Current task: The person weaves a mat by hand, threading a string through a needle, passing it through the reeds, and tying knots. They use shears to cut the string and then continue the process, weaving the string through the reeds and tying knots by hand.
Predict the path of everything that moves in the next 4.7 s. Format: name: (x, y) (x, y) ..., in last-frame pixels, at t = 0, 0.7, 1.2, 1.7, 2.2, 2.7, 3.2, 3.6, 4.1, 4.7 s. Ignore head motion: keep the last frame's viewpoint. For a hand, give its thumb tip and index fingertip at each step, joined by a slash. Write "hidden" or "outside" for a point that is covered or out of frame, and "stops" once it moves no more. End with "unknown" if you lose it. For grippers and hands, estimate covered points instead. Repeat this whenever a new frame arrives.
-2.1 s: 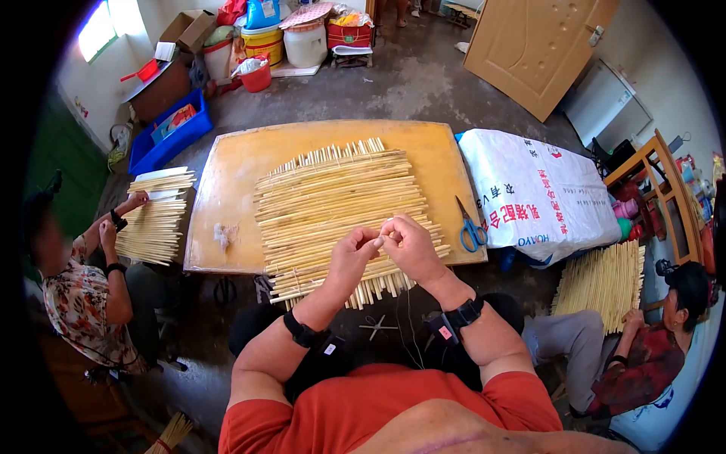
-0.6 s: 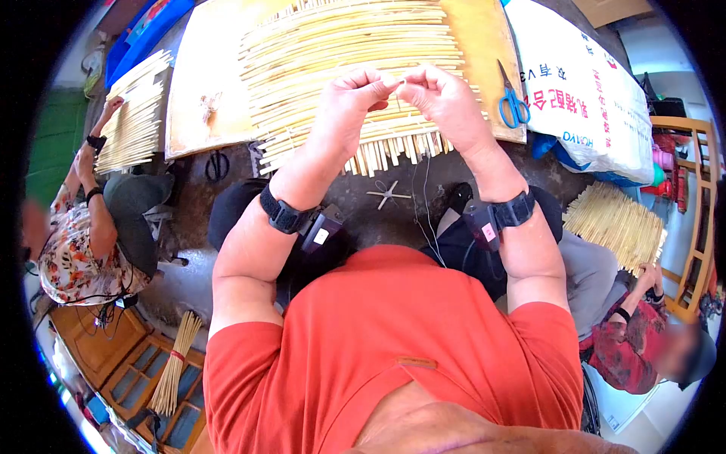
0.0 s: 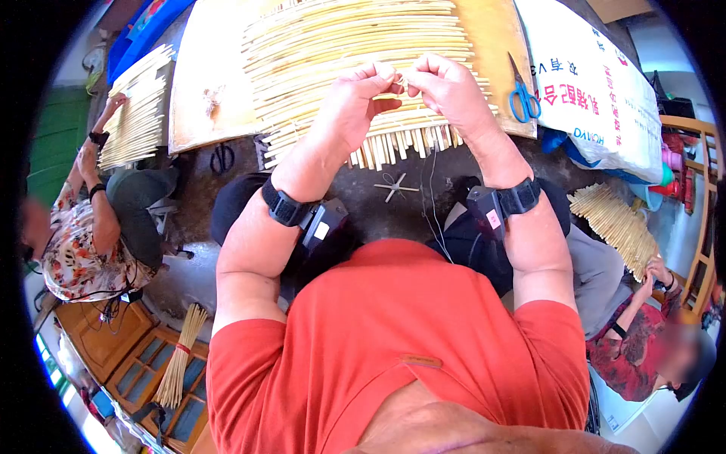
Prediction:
thin white string: (429, 176) (413, 152) (391, 117) (394, 101) (395, 99) (394, 100) (395, 99) (404, 104) (405, 104) (417, 104)
left hand: (387, 64)/(400, 73) (330, 36)/(337, 38) (299, 31)/(300, 28) (338, 52)/(342, 47) (340, 52)/(342, 53) (340, 52)/(339, 51) (340, 40)/(339, 42) (343, 50)/(340, 33) (341, 48)/(335, 32) (331, 51)/(331, 34)
right hand: (413, 71)/(413, 80) (388, 59)/(387, 67) (361, 60)/(364, 67) (348, 57)/(349, 60) (357, 55)/(354, 61) (357, 53)/(355, 58) (356, 51)/(355, 58) (360, 54)/(363, 60) (367, 52)/(374, 59) (380, 55)/(382, 65)

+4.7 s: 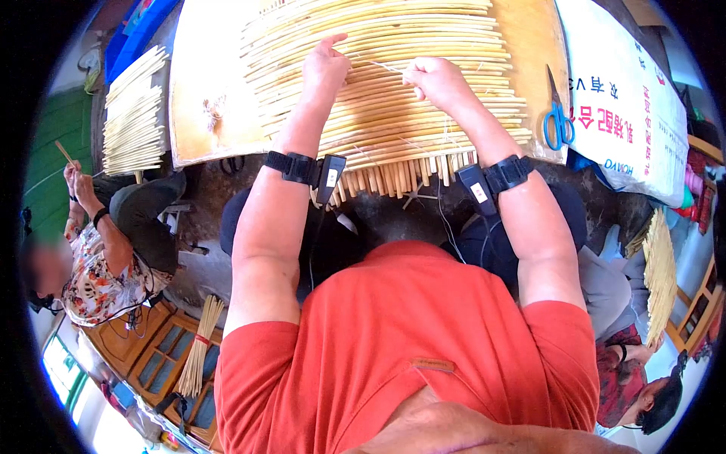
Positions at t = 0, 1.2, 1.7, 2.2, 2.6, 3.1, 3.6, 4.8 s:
thin white string: (445, 131) (447, 140) (423, 148) (367, 78) (376, 81) (378, 75) (364, 69) (379, 143)
left hand: (345, 61)/(344, 37) (342, 58)/(341, 37) (374, 76)/(382, 81) (387, 95)/(394, 92) (388, 92)/(396, 91) (383, 94)/(392, 90) (356, 76)/(365, 82) (348, 47)/(342, 50)
right hand: (405, 71)/(407, 81) (431, 64)/(424, 72) (416, 81)/(417, 80) (368, 72)/(358, 66) (366, 63)/(367, 61) (372, 48)/(376, 46) (371, 46)/(376, 46) (538, 82)/(543, 75)

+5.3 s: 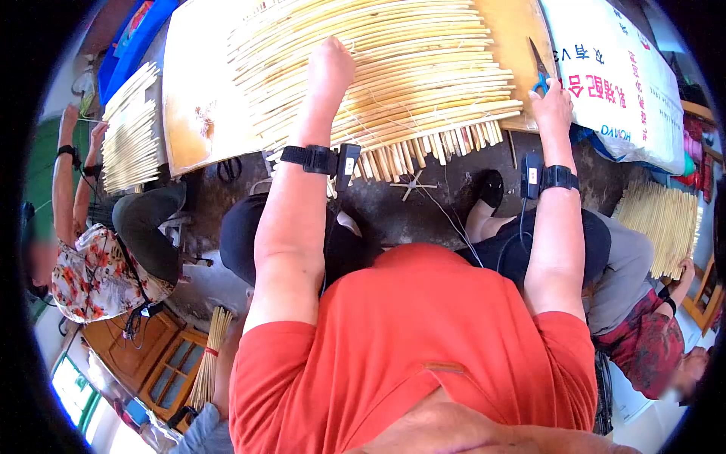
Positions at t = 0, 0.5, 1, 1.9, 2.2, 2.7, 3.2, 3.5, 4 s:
blue-handled shears: (541, 75) (539, 102) (545, 134) (432, 145) (413, 147) (411, 145) (404, 142) (397, 136) (397, 135)
thin white string: (374, 132) (383, 139) (393, 183) (365, 130) (364, 127) (365, 130) (366, 131) (366, 91) (368, 91)
left hand: (344, 47)/(343, 48) (350, 55)/(345, 54) (370, 95)/(368, 91) (361, 85)/(361, 84) (359, 84)/(358, 86) (360, 83)/(357, 87) (363, 85)/(358, 88) stops
right hand: (535, 91)/(552, 78) (536, 116)/(552, 103) (541, 122)/(540, 120) (447, 127)/(415, 151) (422, 124)/(401, 158) (421, 121)/(398, 156) (414, 117)/(392, 152) (415, 114)/(381, 141) (415, 114)/(386, 144)

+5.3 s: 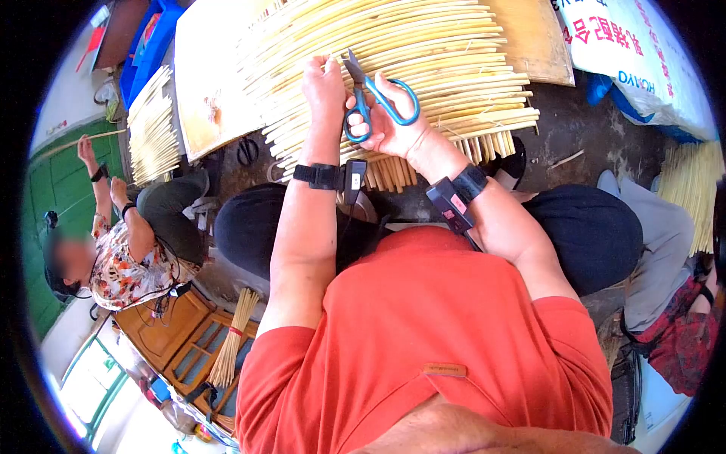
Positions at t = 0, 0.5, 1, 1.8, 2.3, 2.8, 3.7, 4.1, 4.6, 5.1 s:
blue-handled shears: (369, 93) (369, 91) (408, 62) (535, 14) hidden hidden (559, 69) stops
thin white string: (344, 59) (344, 58) (358, 112) (387, 128) (475, 279) (476, 266) (476, 241) (486, 183) (471, 156) (441, 101)
left hand: (331, 56)/(329, 58) (334, 59)/(334, 61) (322, 64)/(323, 60) (322, 60)/(323, 57) (248, 104)/(262, 117) unknown
right hand: (382, 69)/(354, 102) (383, 69)/(356, 101) (407, 47)/(391, 69) (523, 25)/(527, 16) (387, 168)/(387, 185) unknown

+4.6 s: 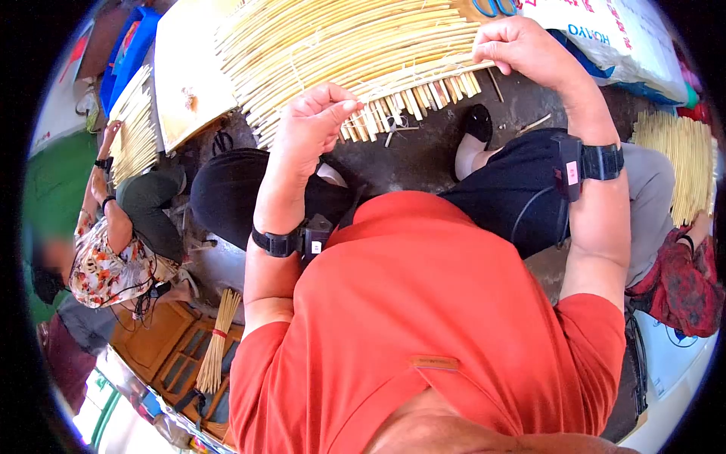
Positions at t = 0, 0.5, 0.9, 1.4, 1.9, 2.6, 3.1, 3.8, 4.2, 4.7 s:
thin white string: (420, 81) (387, 40) outside outside outside (349, 44) (384, 24) (380, 98) (320, 87) (277, 67)
left hand: (351, 98)/(353, 102) (297, 76)/(294, 78) (264, 40)/(264, 42) (294, 40)/(297, 31) outside (233, 16)/(240, 10) (313, 26)/(302, 31) (394, 139)/(398, 143) (286, 73)/(304, 51) (188, 131)/(159, 76)
right hand: (476, 50)/(481, 58) (486, 6)/(485, 12) outside outside outside (376, 13)/(386, 16) (397, 6)/(394, 1) (344, 56)/(346, 68) (338, 92)/(342, 95) (354, 74)/(356, 100)

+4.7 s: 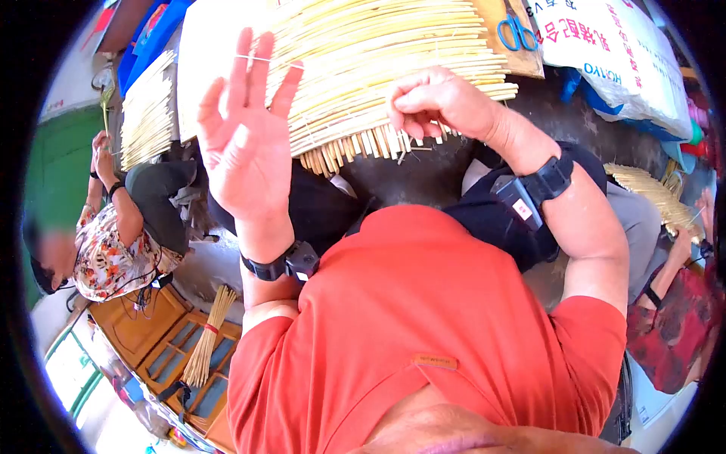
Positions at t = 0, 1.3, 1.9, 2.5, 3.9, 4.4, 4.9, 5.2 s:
thin white string: (340, 82) (374, 136) (403, 217) (455, 149) (472, 120) (476, 144) (484, 132) (485, 125)
left hand: (252, 126)/(229, 64) (106, 195)/(89, 183) (124, 144)/(131, 148) (205, 134)/(215, 69) (368, 88)/(387, 96) (479, 151)/(482, 139) (471, 132)/(476, 138) (468, 124)/(475, 131)
right hand: (401, 98)/(400, 122) (506, 156)/(517, 175) (567, 265)/(564, 260) (537, 154)/(542, 165) (508, 144)/(510, 159) (486, 143)/(483, 153) (499, 129)/(497, 131) (505, 115)/(504, 120)

